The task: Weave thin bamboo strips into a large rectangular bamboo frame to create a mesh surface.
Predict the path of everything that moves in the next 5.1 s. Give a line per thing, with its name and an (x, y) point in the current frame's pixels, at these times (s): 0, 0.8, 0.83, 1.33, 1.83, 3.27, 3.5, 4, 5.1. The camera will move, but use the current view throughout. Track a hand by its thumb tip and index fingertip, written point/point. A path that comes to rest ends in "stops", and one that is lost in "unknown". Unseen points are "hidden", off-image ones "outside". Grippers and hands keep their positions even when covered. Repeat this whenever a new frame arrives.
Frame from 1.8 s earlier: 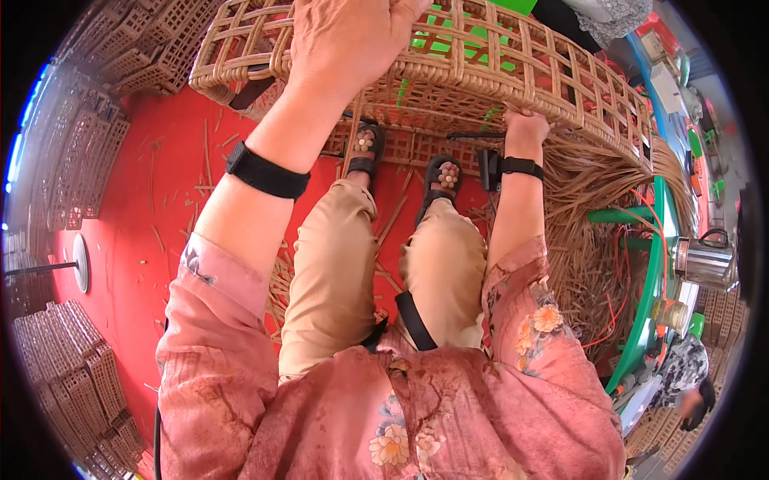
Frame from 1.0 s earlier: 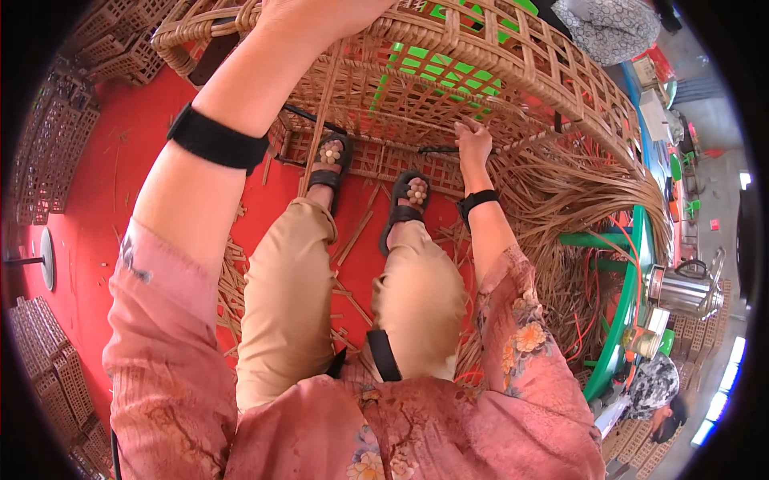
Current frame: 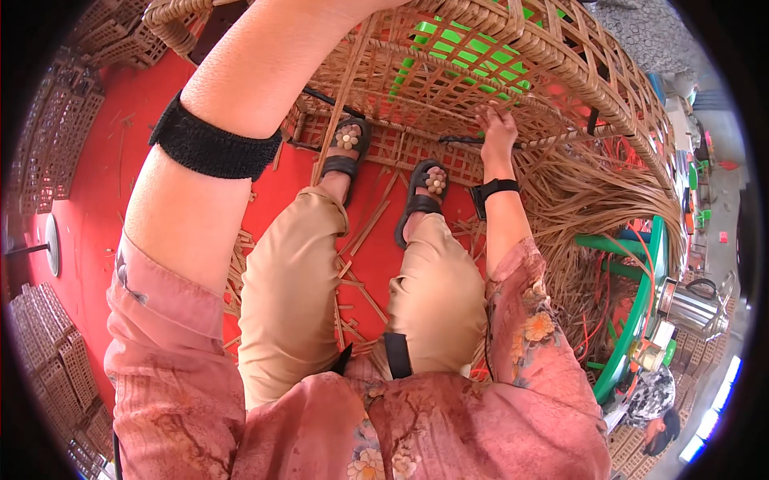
large rectangular woven bamboo frame: (427, 72) (451, 76) (456, 77) (456, 84) (451, 81) (434, 84) (433, 85) (448, 86) (463, 105)
long thin bamboo strip: (451, 113) hidden hidden hidden hidden hidden hidden hidden (513, 427)
left hand: outside outside outside outside outside outside outside outside (367, 385)/(370, 374)
right hand: (487, 105)/(481, 101) (555, 112)/(548, 119) (556, 114)/(550, 120) (554, 117)/(552, 107) (540, 91)/(536, 87) (491, 80)/(504, 95) (498, 84)/(503, 90) (547, 124)/(544, 108) (700, 397)/(707, 374)

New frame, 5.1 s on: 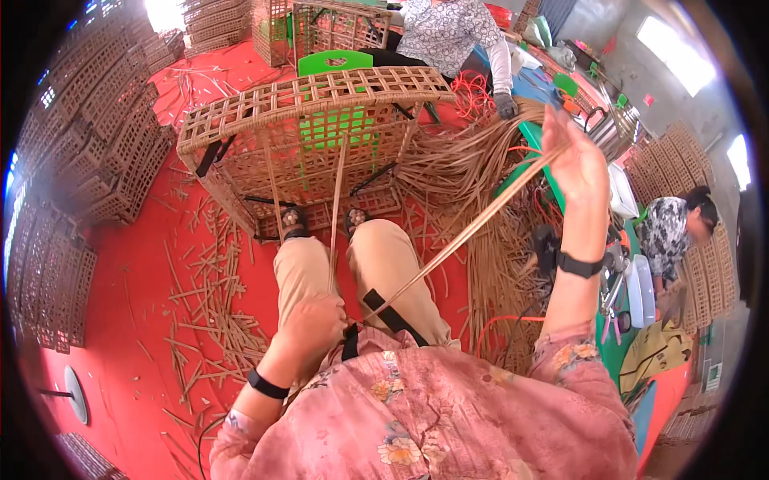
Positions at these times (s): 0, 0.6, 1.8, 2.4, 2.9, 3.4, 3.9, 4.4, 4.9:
large rectangular woven bamboo frame: (318, 144) (318, 144) (318, 144) (318, 144) (318, 144) (315, 136) (328, 163) (352, 215) (354, 230)
long thin bamboo strip: (439, 258) (410, 202) (389, 211) (233, 174) (371, 197) (399, 162) (368, 207) hidden hidden
left hand: (347, 321)/(346, 314) (337, 154)/(367, 173) (345, 248)/(355, 239) (250, 187)/(283, 198) (356, 221)/(362, 233) (260, 98)/(243, 86) (265, 158)/(245, 131) (285, 246)/(252, 216) (280, 249)/(270, 230)
right hand: (571, 120)/(555, 110) (331, 315)/(321, 313) (405, 115)/(389, 108) (313, 196)/(300, 189) (377, 146)/(359, 135) (464, 107)/(463, 96) (370, 178)/(363, 172) (386, 220)/(373, 213) (395, 251)/(387, 243)

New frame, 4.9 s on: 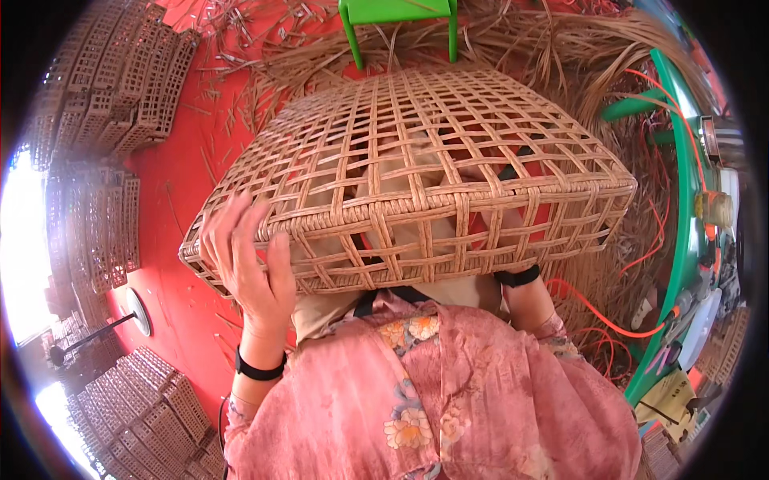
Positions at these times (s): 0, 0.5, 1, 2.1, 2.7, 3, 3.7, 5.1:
large rectangular woven bamboo frame: (408, 168) (424, 179) (454, 181) (441, 179) (443, 176) (429, 162) (444, 159) (437, 167)
left hand: (281, 231)/(263, 203) (404, 212)/(409, 198) (473, 220)/(484, 182) (456, 193)/(459, 180) (440, 173)/(446, 158) (441, 159)/(450, 143) (460, 168)/(468, 156) (455, 177)/(455, 168)
right hand: (468, 195)/(459, 176) (465, 205)/(461, 184) (490, 212)/(486, 183) (468, 206)/(455, 189) (473, 186)/(457, 176) (464, 176)/(451, 165) (463, 195)/(461, 181) (468, 211)/(459, 185)

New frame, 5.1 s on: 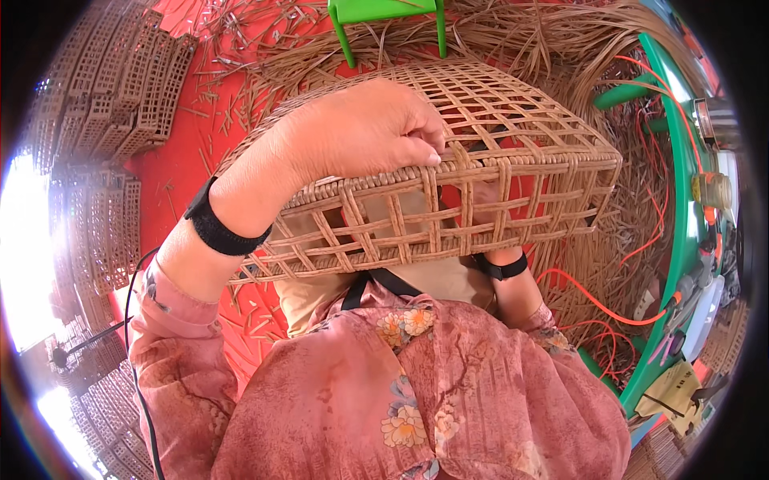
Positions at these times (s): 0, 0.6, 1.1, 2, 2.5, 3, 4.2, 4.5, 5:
large rectangular woven bamboo frame: (415, 150) (414, 149) (420, 147) (338, 3) outside (326, 19) (329, 30) (361, 104) (391, 140)
long thin bamboo strip: hidden hidden hidden (411, 69) (405, 78) (421, 86) (409, 104) hidden hidden
left hand: (429, 156)/(430, 149) (430, 150)/(428, 137) (433, 142)/(433, 133) outside outside outside (363, 70)/(336, 10) (381, 173)/(357, 103) (383, 210)/(376, 177)
right hand: (455, 197)/(445, 172) (454, 198)/(443, 173) (452, 197)/(443, 170) outside (394, 8)/(400, 16) (403, 2)/(403, 7) (421, 30)/(413, 19) (435, 94)/(418, 69) (490, 162)/(450, 132)

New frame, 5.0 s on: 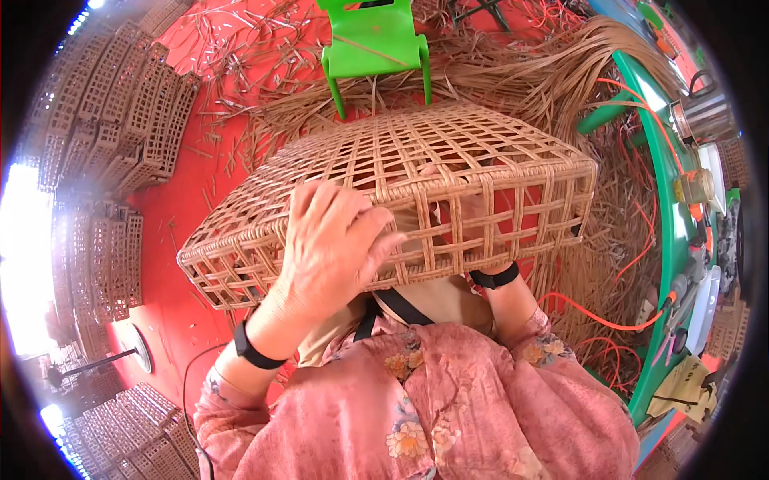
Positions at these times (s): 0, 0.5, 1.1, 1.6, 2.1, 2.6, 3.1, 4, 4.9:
large rectangular woven bamboo frame: (396, 180) (420, 185) (424, 187) (426, 186) (428, 188) (426, 188) (425, 186) (428, 189) (432, 190)
left hand: (392, 243)/(385, 213) (424, 195)/(424, 187) (409, 198)/(419, 185) (416, 193)/(435, 185) (434, 199)/(446, 191) (444, 220)/(453, 220) (446, 212)/(454, 219) (422, 188)/(430, 186) (425, 186)/(436, 186)
right hand: (482, 195)/(446, 170) (447, 214)/(431, 202) (459, 211)/(449, 202) (450, 210)/(442, 202) (450, 212)/(443, 205) (450, 213)/(445, 207) (449, 213)/(445, 208) (440, 215)/(439, 211) (443, 217)/(441, 218)

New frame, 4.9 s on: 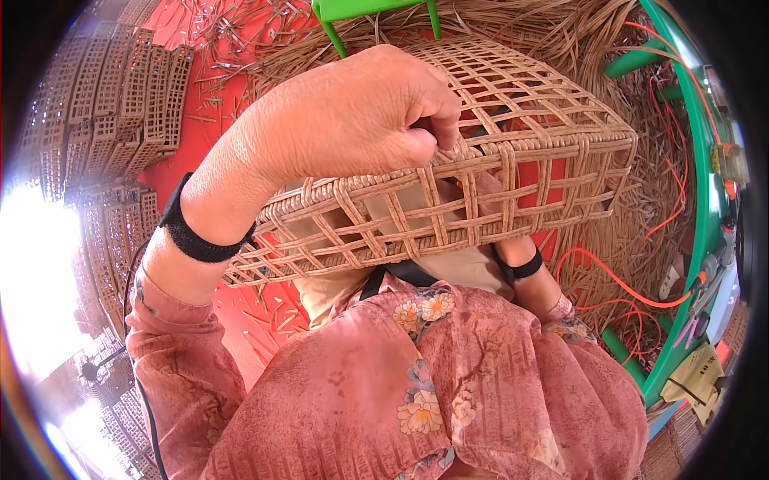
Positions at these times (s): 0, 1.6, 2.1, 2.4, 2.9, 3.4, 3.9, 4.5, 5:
large rectangular woven bamboo frame: (430, 142) (296, 17) (301, 9) (286, 9) (295, 5) (293, 13) (296, 25) (273, 26) (290, 11)
long thin bamboo strip: (447, 154) (395, 51) (399, 31) (399, 32) (434, 4) (462, 29) (384, 38) (484, 41) (399, 26)
left hand: (421, 138)/(436, 137) (200, 16)/(196, 2) outside/(196, 7) (196, 4)/(186, 22) outside/(189, 11) outside/(187, 13) outside/(174, 13) outside/(175, 9) outside/(184, 9)
right hand: (456, 168)/(454, 168) outside outside outside (458, 47)/(448, 39) (530, 166)/(526, 159) outside (519, 224)/(520, 220) outside

